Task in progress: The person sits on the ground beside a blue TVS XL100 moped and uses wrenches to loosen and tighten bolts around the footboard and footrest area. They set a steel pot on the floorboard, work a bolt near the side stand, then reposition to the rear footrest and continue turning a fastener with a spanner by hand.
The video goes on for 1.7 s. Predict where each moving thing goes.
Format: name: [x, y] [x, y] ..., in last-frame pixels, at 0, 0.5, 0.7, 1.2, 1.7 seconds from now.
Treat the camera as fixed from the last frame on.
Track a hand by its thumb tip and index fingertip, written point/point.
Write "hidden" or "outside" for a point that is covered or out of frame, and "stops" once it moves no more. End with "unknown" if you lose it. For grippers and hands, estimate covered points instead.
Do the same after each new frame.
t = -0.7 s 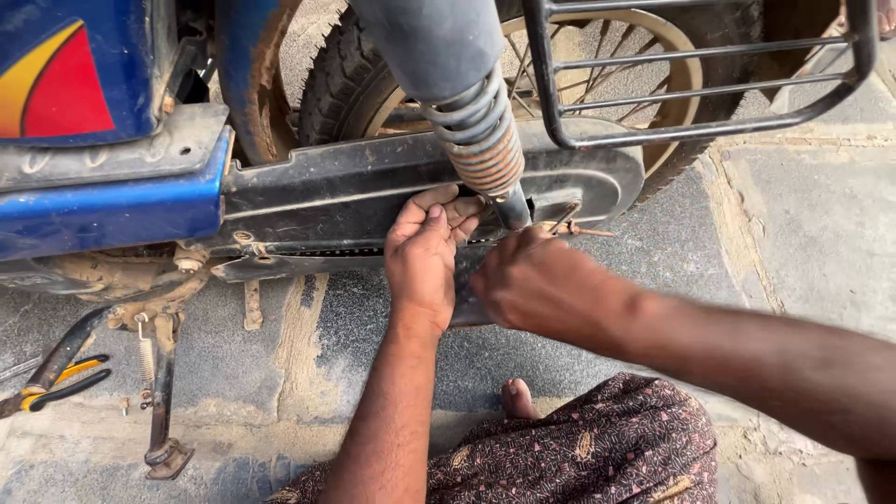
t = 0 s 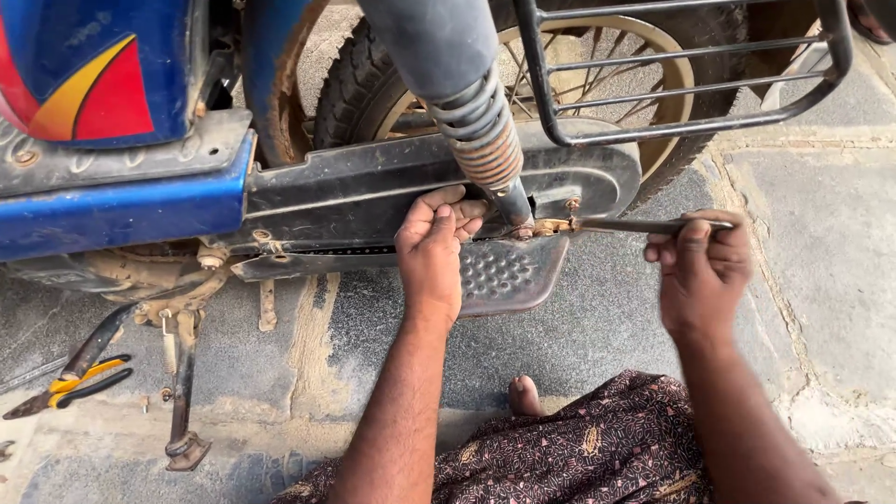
left hand: [445, 203]/[463, 190] [451, 202]/[467, 189] [453, 200]/[469, 187] [452, 201]/[468, 189] [466, 205]/[482, 194]
right hand: [699, 224]/[690, 226] [684, 220]/[674, 217] [682, 217]/[670, 216] [685, 212]/[674, 210] [576, 224]/[557, 221]

